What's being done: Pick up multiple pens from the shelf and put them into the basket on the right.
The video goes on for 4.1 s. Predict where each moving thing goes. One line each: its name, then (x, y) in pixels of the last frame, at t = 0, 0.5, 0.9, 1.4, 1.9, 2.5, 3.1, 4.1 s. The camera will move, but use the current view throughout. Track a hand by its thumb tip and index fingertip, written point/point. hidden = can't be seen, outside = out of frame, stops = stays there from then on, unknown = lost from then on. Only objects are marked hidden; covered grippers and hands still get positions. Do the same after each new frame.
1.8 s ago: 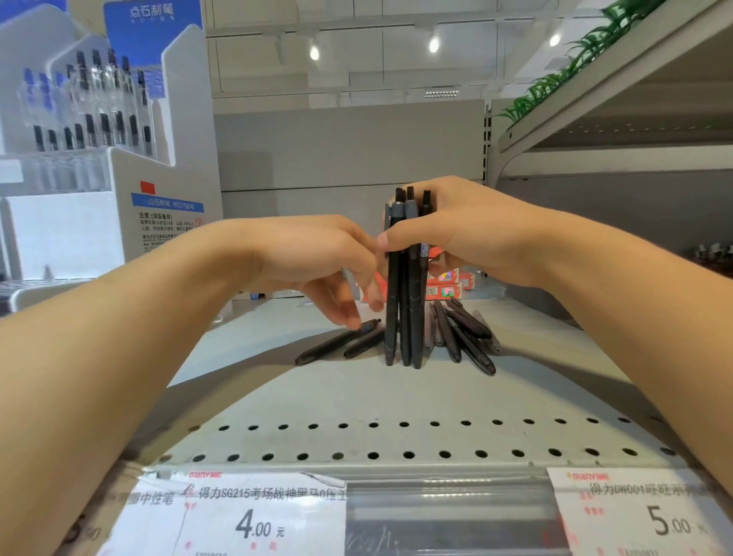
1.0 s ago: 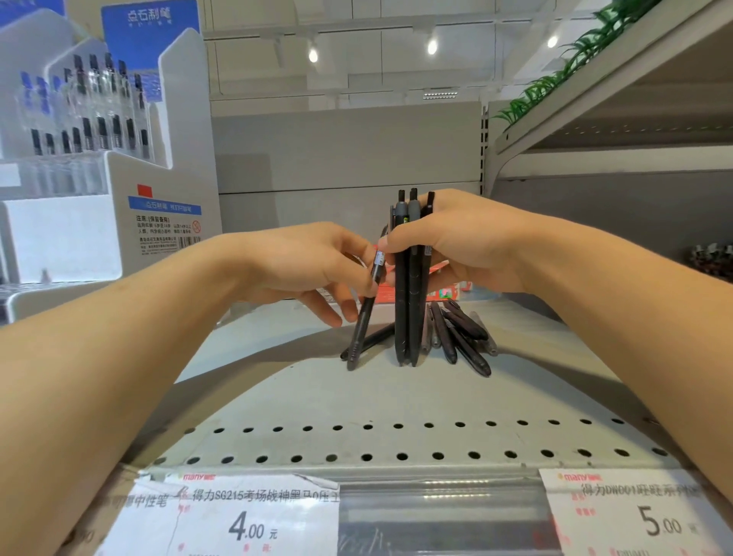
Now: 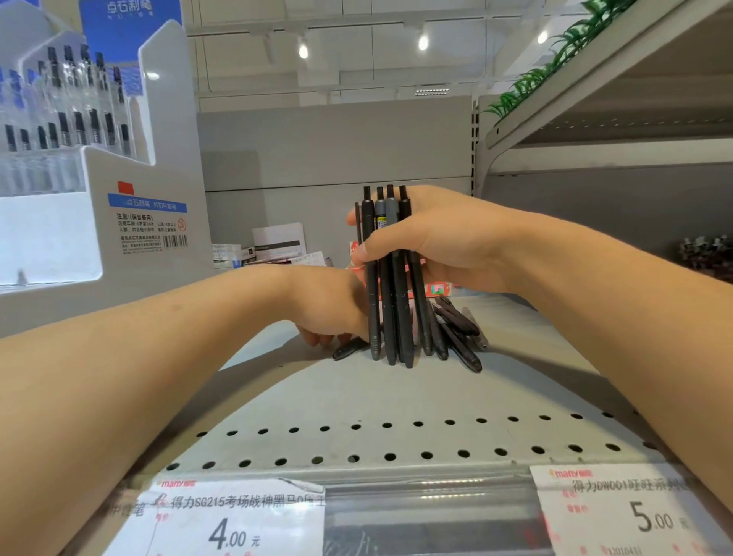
black pen: (353, 346) (351, 284) (378, 279) hidden hidden hidden hidden hidden
pair of black and clear pens: hidden hidden hidden hidden (329, 341) (302, 344) (351, 276) (375, 288)
left hand: (378, 331)/(367, 330) (358, 279)/(362, 287) (372, 295)/(390, 292) (390, 309)/(384, 320) (355, 332)/(355, 314) (338, 341)/(330, 336) (360, 260)/(375, 256) (409, 306)/(364, 289)
right hand: (356, 260)/(357, 240) (361, 262)/(359, 258) (365, 248)/(368, 250) (368, 252)/(361, 263) (364, 261)/(369, 261) (362, 260)/(373, 255) (353, 241)/(347, 245) (355, 277)/(345, 272)

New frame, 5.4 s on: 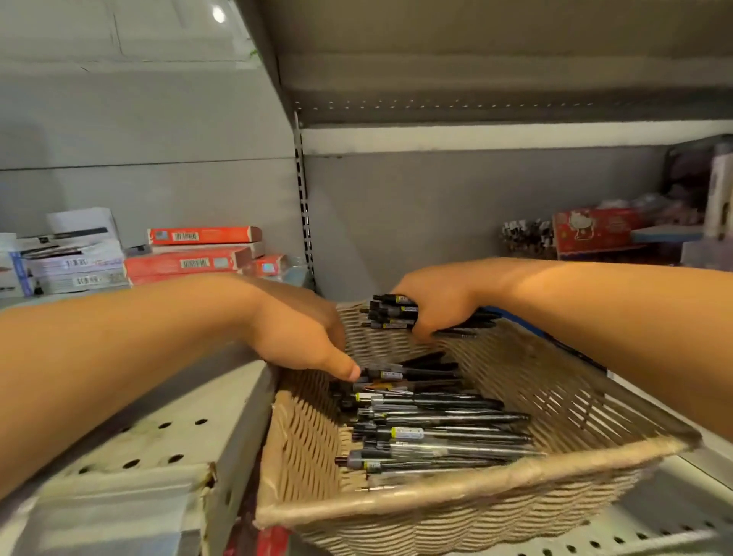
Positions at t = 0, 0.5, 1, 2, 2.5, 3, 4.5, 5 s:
bunch of black pens: (415, 315) (394, 349) (387, 357) hidden hidden hidden hidden hidden
bunch of black and clear pens: hidden hidden hidden (124, 356) (10, 369) (16, 273) (45, 269) (30, 273)
left hand: (367, 372)/(329, 380) (339, 372)/(339, 359) (294, 231)/(288, 242) (85, 332)/(80, 331) (60, 314)/(57, 315) outside/(3, 180) (17, 283)/(52, 284) (98, 316)/(119, 302)
right hand: (414, 339)/(404, 330) (383, 366)/(361, 350) (349, 326)/(331, 302) (45, 257)/(74, 262) (33, 282)/(37, 280) (12, 237)/outside (14, 224)/outside (2, 221)/outside

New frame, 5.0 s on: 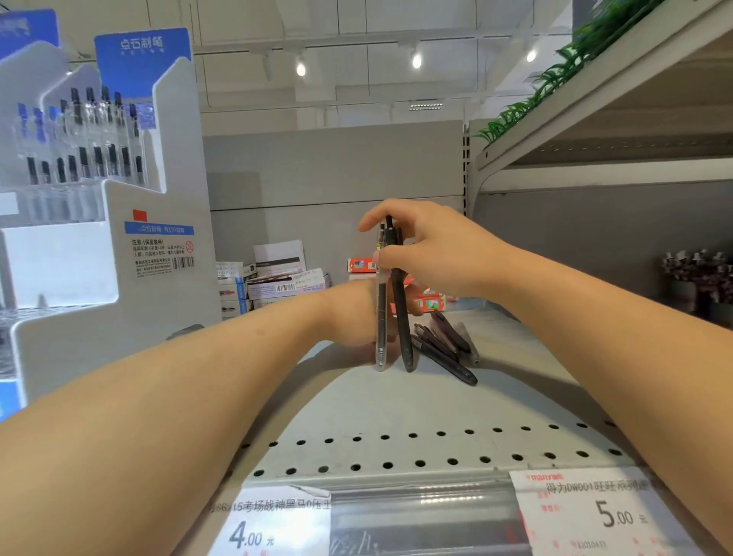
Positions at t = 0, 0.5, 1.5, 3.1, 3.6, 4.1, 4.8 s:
bunch of black and clear pens: (395, 296) (403, 303) (402, 299) (409, 300) stops
left hand: (388, 334)/(390, 322) (422, 328)/(412, 337) (373, 264)/(390, 257) (389, 316)/(401, 312) unknown
right hand: (378, 254)/(358, 231) (383, 257)/(358, 232) (378, 250)/(375, 232) (374, 256)/(378, 227) (369, 259)/(379, 246) (375, 259)/(381, 244) (371, 256)/(371, 237)

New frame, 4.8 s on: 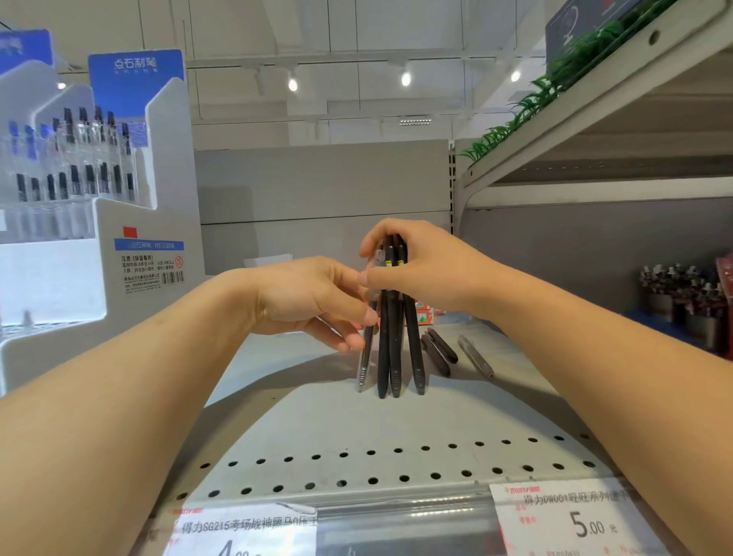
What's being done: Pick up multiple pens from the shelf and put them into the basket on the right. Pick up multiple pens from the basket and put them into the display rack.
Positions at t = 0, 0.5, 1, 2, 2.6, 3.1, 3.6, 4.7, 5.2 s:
bunch of black and clear pens: (396, 315) (398, 317) (400, 317) (426, 315) (414, 319) (424, 312) (420, 314) (416, 321) (606, 292)
clear pen: (475, 358) (475, 358) (443, 339) (385, 307) (405, 321) (413, 310) hidden hidden hidden
black pen: hidden hidden hidden (269, 385) (269, 385) (316, 316) (388, 317) hidden hidden
black pen: hidden hidden hidden (338, 359) (338, 359) (338, 359) (338, 359) (397, 330) hidden
right hand: (359, 273)/(359, 255) (372, 278)/(371, 266) (371, 276)/(372, 266) (373, 289)/(372, 274) (375, 324)/(370, 305) (382, 315)/(374, 301) (387, 320)/(382, 304) (384, 311)/(384, 316) (577, 313)/(587, 298)

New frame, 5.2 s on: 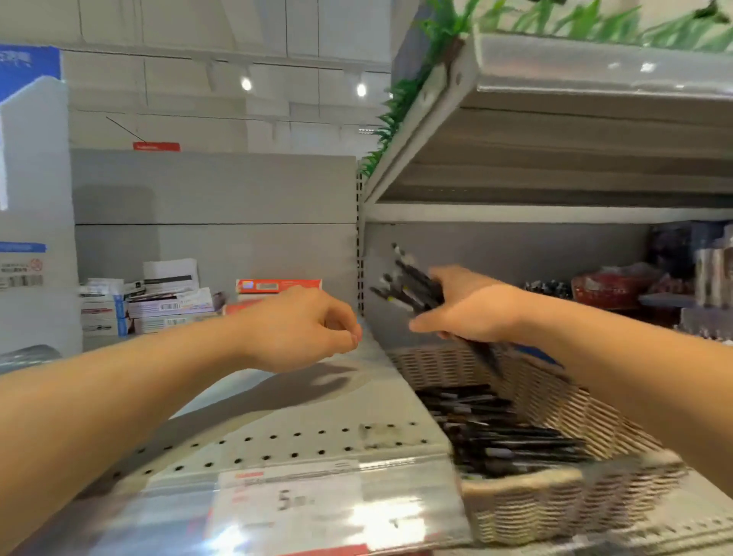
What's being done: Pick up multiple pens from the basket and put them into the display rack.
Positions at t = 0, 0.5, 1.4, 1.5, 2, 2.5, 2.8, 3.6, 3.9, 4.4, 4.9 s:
bunch of black and clear pens: (435, 306) (550, 442) (566, 459) stops
bunch of mostly black pens: hidden hidden (456, 390) (465, 381) (490, 360) (493, 359) (505, 363) (503, 369) (500, 369) (503, 375) (505, 373)
left hand: (355, 337)/(362, 343) (466, 373)/(465, 369) (440, 389)/(432, 390) (441, 375)/(430, 378) (484, 337)/(480, 333) (488, 335)/(489, 330) (499, 334)/(500, 329) (466, 381)/(455, 386) (487, 352)/(477, 355) (453, 408)/(449, 407) (483, 344)/(480, 342)
right hand: (405, 324)/(416, 311) (527, 455)/(486, 428) (478, 386)/(454, 363) (473, 372)/(452, 347) (476, 358)/(480, 360) (480, 343)/(481, 352) (478, 358)/(485, 359) (481, 374)/(493, 375) (478, 374)/(471, 362) (482, 386)/(489, 374) (479, 375)/(481, 367)

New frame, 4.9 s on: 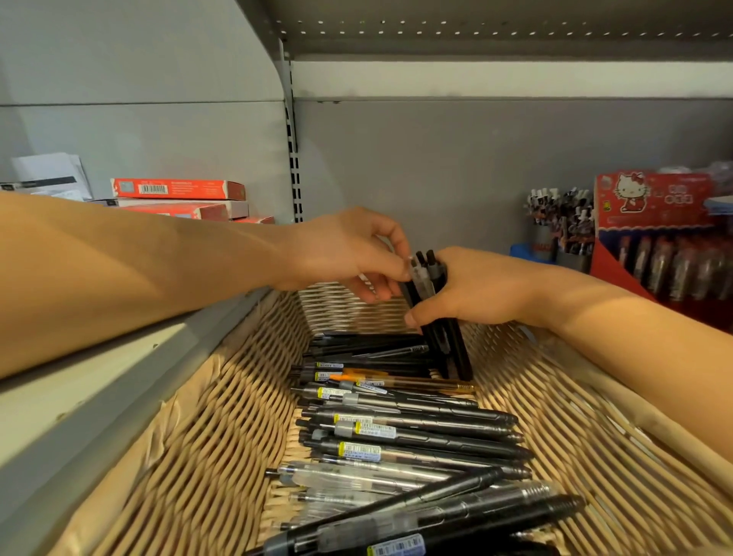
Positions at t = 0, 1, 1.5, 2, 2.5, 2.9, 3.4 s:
orange pen: (399, 382) (422, 344) (431, 322) (427, 313) (426, 309) (430, 315) (428, 324)
left hand: (411, 273)/(406, 269) (379, 299)/(383, 301) (376, 311)/(379, 316) (351, 371)/(344, 357) (402, 298)/(408, 290) (361, 349)/(357, 351) (356, 351)/(348, 350)
right hand: (399, 319)/(405, 307) (407, 324)/(412, 322) (410, 325)/(419, 312) (410, 322)/(421, 326) (403, 317)/(405, 307) (405, 328)/(418, 313) (407, 334)/(421, 320)

